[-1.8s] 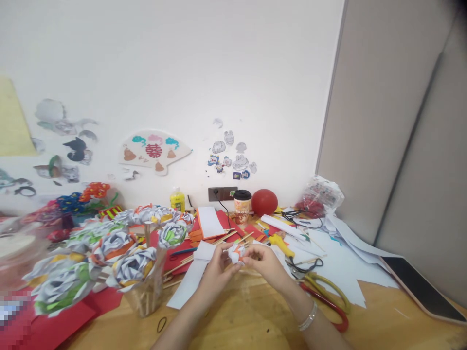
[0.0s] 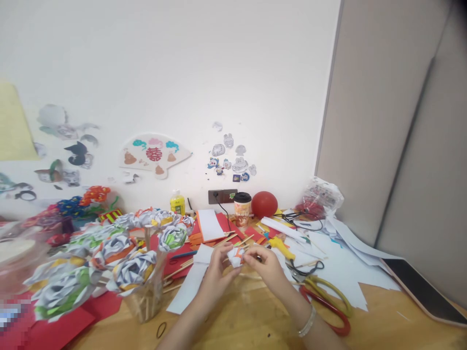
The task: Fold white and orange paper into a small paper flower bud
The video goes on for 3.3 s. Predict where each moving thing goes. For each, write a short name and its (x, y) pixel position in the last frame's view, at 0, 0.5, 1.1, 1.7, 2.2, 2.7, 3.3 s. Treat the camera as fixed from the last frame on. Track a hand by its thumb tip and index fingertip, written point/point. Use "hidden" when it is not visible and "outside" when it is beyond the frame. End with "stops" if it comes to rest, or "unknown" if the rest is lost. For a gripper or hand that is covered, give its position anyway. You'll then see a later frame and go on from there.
left hand: (239, 266)/(232, 250) (237, 265)/(235, 255) (239, 265)/(232, 248) (239, 266)/(230, 247) (239, 260)/(235, 243) stops

